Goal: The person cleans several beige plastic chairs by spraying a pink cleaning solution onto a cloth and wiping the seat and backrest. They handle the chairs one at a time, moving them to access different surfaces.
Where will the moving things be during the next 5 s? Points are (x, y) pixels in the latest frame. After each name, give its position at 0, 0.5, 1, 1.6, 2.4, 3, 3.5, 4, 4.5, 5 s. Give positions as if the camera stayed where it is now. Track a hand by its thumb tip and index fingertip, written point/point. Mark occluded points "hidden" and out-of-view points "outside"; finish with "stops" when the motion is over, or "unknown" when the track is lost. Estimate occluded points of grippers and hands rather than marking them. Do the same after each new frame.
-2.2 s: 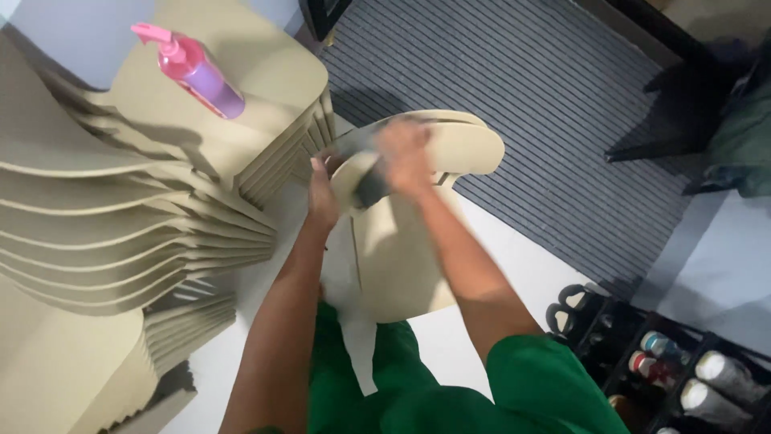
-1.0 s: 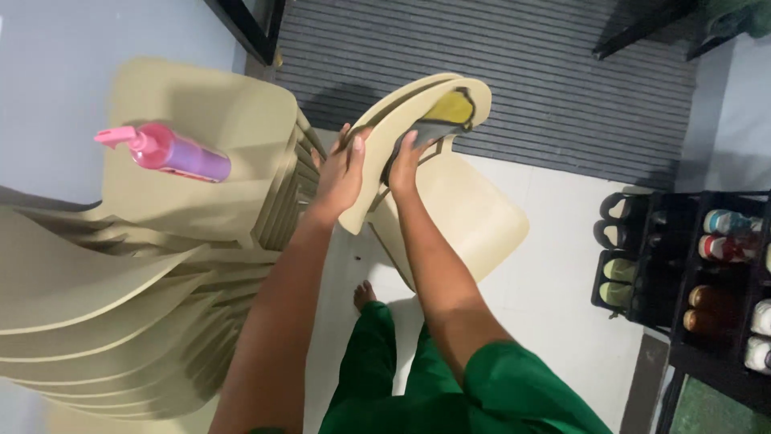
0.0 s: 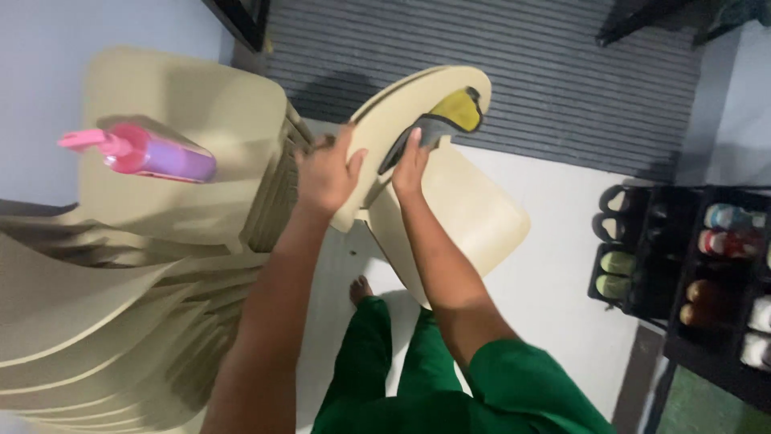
grey and yellow cloth: (438, 123) (403, 218) (418, 218) (469, 234) (472, 244) (477, 142) (551, 169) (590, 154) (477, 231) (65, 394)
nested pair of beige plastic chairs: (429, 181) (401, 181) (401, 181) (401, 181) (401, 181) (412, 186) (456, 172) (511, 92) stops
left hand: (364, 154)/(354, 125) (410, 234)/(408, 210) (418, 264)/(407, 232) (407, 264)/(407, 235) (412, 274)/(401, 247) (343, 207)/(303, 188) (386, 160)/(367, 123) (509, 180)/(495, 143) (448, 222)/(437, 204) (103, 377)/(38, 356)
right hand: (417, 134)/(412, 131) (386, 224)/(385, 205) (413, 229)/(410, 203) (462, 244)/(465, 230) (443, 253)/(445, 232) (461, 101)/(466, 82) (565, 121)/(565, 117) (624, 113)/(634, 100) (493, 196)/(484, 185) outside

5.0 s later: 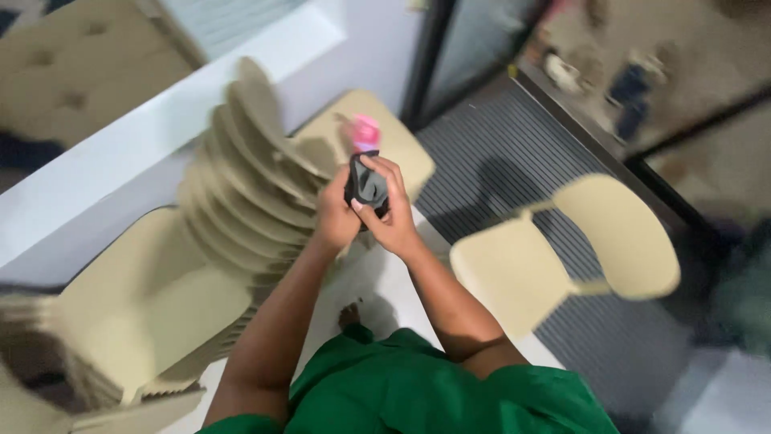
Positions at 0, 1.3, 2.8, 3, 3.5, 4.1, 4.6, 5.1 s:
grey and yellow cloth: (367, 187) (298, 50) (280, 49) (280, 49) (280, 49) (280, 49) (280, 49) hidden
pink and purple spray bottle: (365, 135) (338, 59) (294, 20) (294, 20) (294, 20) (294, 20) (294, 20) hidden
beige plastic chair: (331, 151) (331, 151) (335, 171) (334, 171) (352, 122) (398, 74) (465, 110) (499, 208)
left hand: (364, 195)/(366, 170) (298, 49)/(282, 44) (305, 101)/(275, 92) (304, 93)/(280, 87) (341, 0)/outside outside outside (552, 79)/(555, 19)
right hand: (358, 202)/(368, 162) (325, 53)/(336, 23) (387, 128)/(388, 123) (388, 125)/(393, 124) (444, 87)/(447, 93) (537, 66)/(537, 82) (631, 152)/(622, 170) (648, 337)/(636, 350)

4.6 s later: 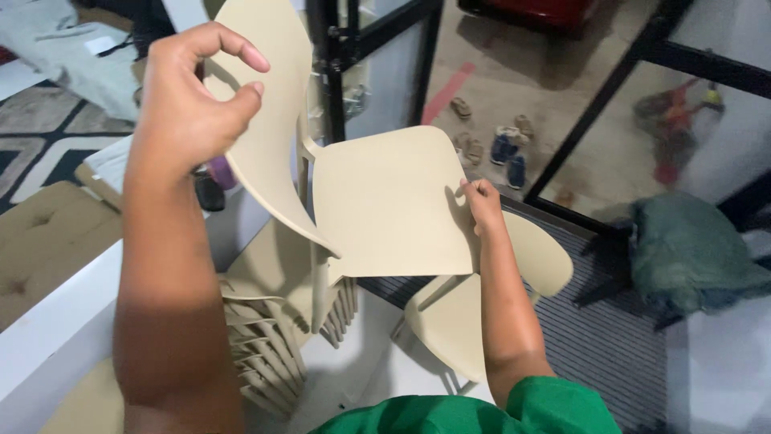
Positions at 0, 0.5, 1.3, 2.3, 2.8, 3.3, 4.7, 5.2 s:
pink and purple spray bottle: (220, 171) (220, 171) (220, 171) (220, 171) (220, 171) (220, 171) (220, 171) (243, 170)
beige plastic chair: (343, 187) (372, 258) (472, 360) (482, 276) (489, 272) (485, 286) (489, 280) (489, 280)
left hand: (256, 89)/(254, 74) (288, 136)/(280, 115) (557, 277)/(545, 262) (544, 225)/(559, 219) (534, 235)/(544, 233) (484, 266)/(490, 263) (235, 207)/(225, 196) (239, 197)/(226, 200)
right hand: (462, 182)/(465, 194) (523, 299)/(521, 314) outside (421, 364)/(416, 363) (442, 350)/(435, 357) (442, 348)/(434, 351) (235, 177)/(241, 145) (230, 161)/(229, 130)

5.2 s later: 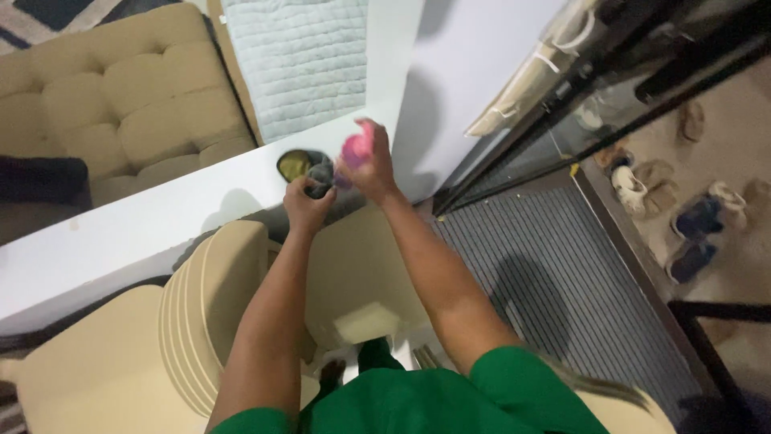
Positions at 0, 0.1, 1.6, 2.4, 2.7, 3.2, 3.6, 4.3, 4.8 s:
grey and yellow cloth: (306, 171) (314, 183) outside outside outside outside outside (343, 185) (301, 183)
pink and purple spray bottle: (355, 152) (371, 182) outside outside outside outside outside (268, 200) (259, 151)
left hand: (333, 191)/(315, 186) (337, 196)/(318, 195) outside outside outside outside outside (288, 222)/(280, 181) (282, 173)/(258, 144)
right hand: (339, 160)/(359, 120) (359, 183)/(388, 154) outside outside outside outside outside (345, 202)/(352, 198) (306, 190)/(314, 191)

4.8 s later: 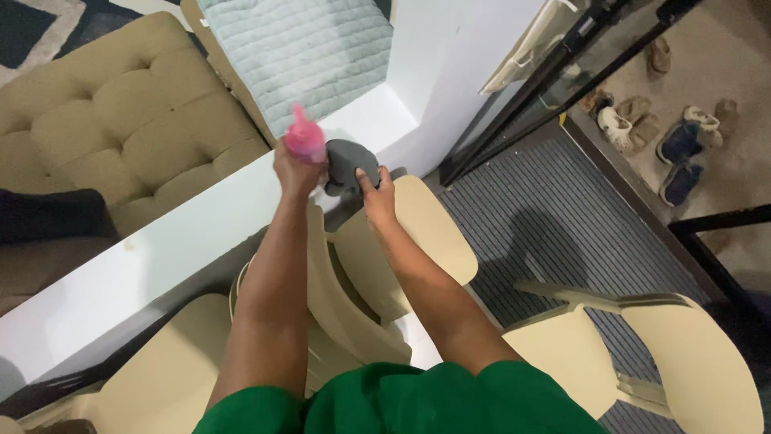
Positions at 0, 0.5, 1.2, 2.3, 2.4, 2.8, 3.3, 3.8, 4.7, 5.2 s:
grey and yellow cloth: (352, 165) (438, 233) (547, 373) (551, 331) (529, 336) (539, 337) (520, 331) (523, 335) (565, 396) (561, 431)
pink and purple spray bottle: (306, 141) (314, 155) hidden hidden hidden hidden hidden hidden hidden hidden
left hand: (328, 160)/(298, 137) (379, 198)/(343, 189) (507, 355)/(500, 340) (498, 337)/(504, 333) (500, 340)/(506, 335) (504, 343)/(509, 336) (483, 328)/(502, 323) (477, 328)/(493, 313) (512, 362)/(509, 339) (534, 406)/(542, 383)
right hand: (359, 170)/(364, 171) (457, 242)/(458, 231) (538, 383)/(549, 364) (533, 341)/(542, 329) (522, 352)/(527, 336) (531, 349)/(541, 332) (508, 348)/(512, 331) (506, 349)/(513, 332) (547, 407)/(556, 393) outside/(555, 424)

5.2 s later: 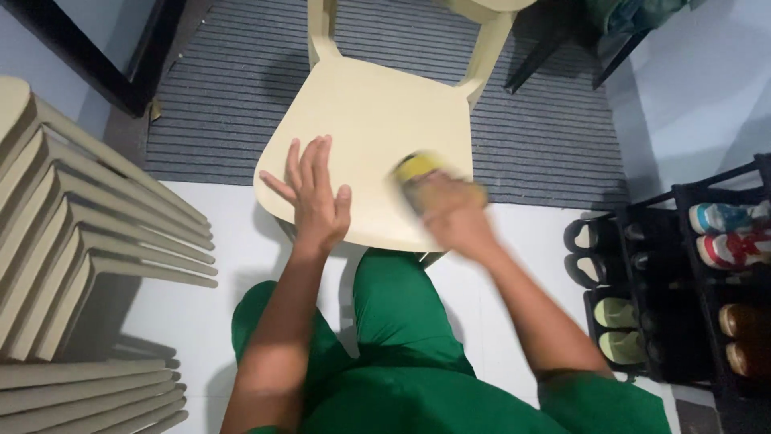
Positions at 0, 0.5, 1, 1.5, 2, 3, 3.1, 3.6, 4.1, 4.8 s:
grey and yellow cloth: (431, 183) (449, 159) (432, 107) (400, 101) (348, 94) (346, 69) (343, 57) (464, 90) (438, 97) (425, 128)
left hand: (347, 184)/(324, 140) (354, 164)/(322, 126) (349, 160)/(284, 104) (326, 106)/(289, 102) (303, 99)/(273, 91) (334, 123)/(285, 108) (338, 123)/(288, 105) (349, 132)/(289, 104) (292, 95)/(303, 102) (293, 94)/(292, 94)
right hand: (426, 215)/(417, 184) (434, 187)/(427, 159) (416, 139)/(418, 107) (391, 131)/(387, 102) (350, 127)/(341, 113) (321, 97)/(327, 61) (314, 78)/(323, 43) (434, 104)/(447, 79) (408, 126)/(412, 94) (393, 162)/(393, 137)

